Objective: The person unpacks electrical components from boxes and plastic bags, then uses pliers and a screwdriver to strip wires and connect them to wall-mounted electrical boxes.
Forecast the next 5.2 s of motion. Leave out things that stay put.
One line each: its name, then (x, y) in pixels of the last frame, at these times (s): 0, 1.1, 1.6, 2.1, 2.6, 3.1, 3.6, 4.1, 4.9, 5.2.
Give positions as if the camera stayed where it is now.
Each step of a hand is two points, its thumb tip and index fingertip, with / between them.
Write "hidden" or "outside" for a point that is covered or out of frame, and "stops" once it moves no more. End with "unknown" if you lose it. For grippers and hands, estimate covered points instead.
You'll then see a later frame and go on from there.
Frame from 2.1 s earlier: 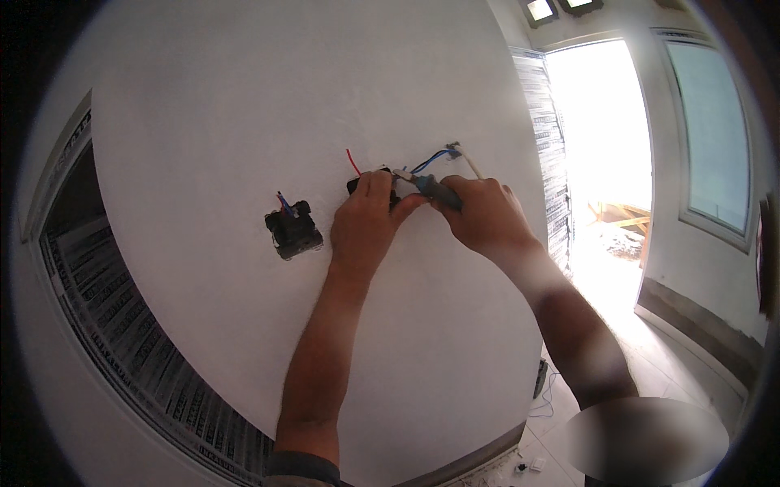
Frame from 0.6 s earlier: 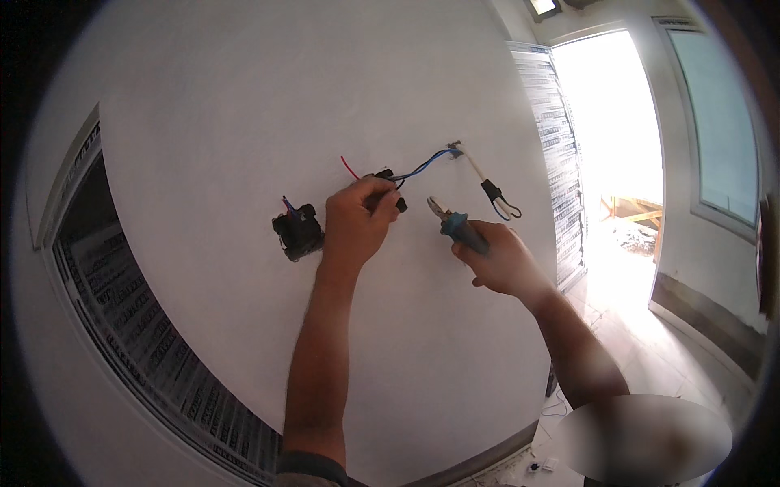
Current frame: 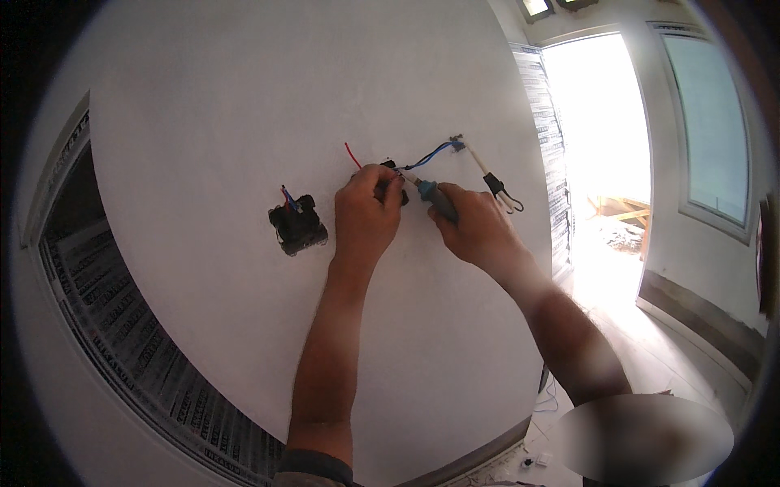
blue-handled cutting pliers: (430, 192) (427, 186) (426, 192) (431, 185) (440, 178) (467, 196) (459, 184) (463, 179) (426, 179) (423, 177)
left hand: (397, 178)/(391, 175) (394, 177)/(392, 177) (403, 187)/(394, 177) (428, 200)/(392, 182) (417, 188)/(390, 176) (392, 203)/(388, 192) (384, 163)/(375, 160) (398, 161)/(390, 161) (395, 169)/(393, 163) (396, 169)/(394, 165)
right hand: (438, 212)/(439, 202) (440, 204)/(444, 192) (437, 210)/(449, 208) (437, 204)/(448, 206) (443, 195)/(449, 193) (461, 211)/(468, 215) (458, 202)/(467, 211) (464, 197)/(468, 204) (440, 197)/(445, 192) (439, 194)/(444, 185)

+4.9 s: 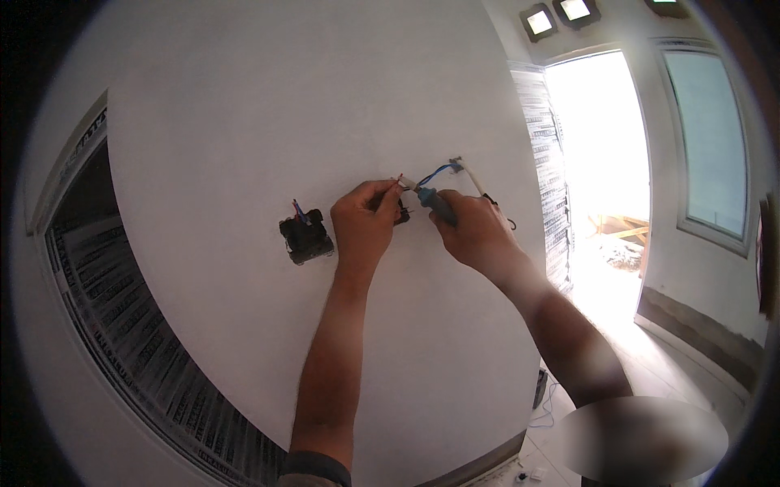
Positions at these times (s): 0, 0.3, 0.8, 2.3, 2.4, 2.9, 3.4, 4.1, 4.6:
blue-handled cutting pliers: (428, 197) (425, 195) (420, 192) (427, 190) (426, 191) (486, 197) (507, 258) (491, 280) (486, 291)
left hand: (399, 187)/(397, 181) (400, 187)/(399, 183) (393, 184)/(392, 181) (428, 204)/(404, 188) (426, 204)/(401, 189) (390, 220)/(379, 189) (391, 197)/(381, 194) (359, 178)/(356, 179) (352, 196)/(344, 186)
right hand: (440, 215)/(445, 210) (439, 211)/(444, 203) (433, 206)/(439, 197) (440, 208)/(448, 205) (440, 207)/(447, 203) (479, 213)/(482, 210) (497, 271)/(500, 269) (486, 293)/(488, 300) (485, 304)/(484, 305)

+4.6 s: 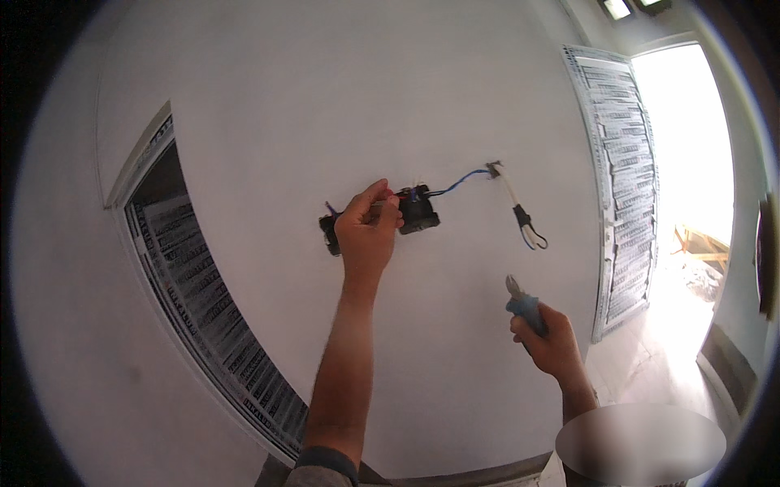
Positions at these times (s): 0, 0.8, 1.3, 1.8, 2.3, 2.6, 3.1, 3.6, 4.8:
blue-handled cutting pliers: (524, 306) (515, 316) (506, 320) (512, 319) (509, 331) (509, 330) (509, 326) (490, 327) (494, 343)
left hand: (391, 197)/(386, 186) (349, 220)/(342, 213) (364, 234)/(361, 227) (359, 234)/(354, 221) (363, 229)/(359, 220) (364, 233)/(360, 227) (343, 212)/(345, 213) (334, 218)/(341, 214) (337, 226)/(339, 224)
right hand: (518, 319)/(520, 320) (504, 329)/(507, 326) (494, 333)/(500, 331) (500, 331)/(504, 333) (498, 342)/(502, 343) (497, 340)/(501, 341) (498, 338)/(501, 338) (477, 339)/(485, 341) (481, 353)/(489, 355)

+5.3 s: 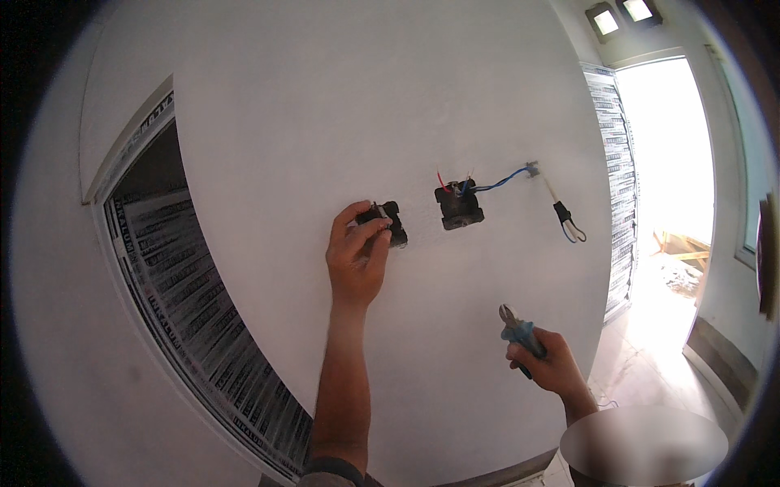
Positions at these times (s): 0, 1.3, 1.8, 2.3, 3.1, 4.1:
blue-handled cutting pliers: (519, 332) (453, 225) (439, 216) stops
left hand: (386, 232)/(386, 224) (400, 210)/(399, 208) (404, 208)/(403, 208) (402, 207)/(400, 204) (398, 207)/(400, 208) (427, 230)/(406, 220)
right hand: (513, 347)/(513, 345) (459, 246)/(465, 230) (452, 235)/(457, 210) (449, 229)/(452, 206) (452, 225)/(450, 199) (449, 229)/(461, 225)

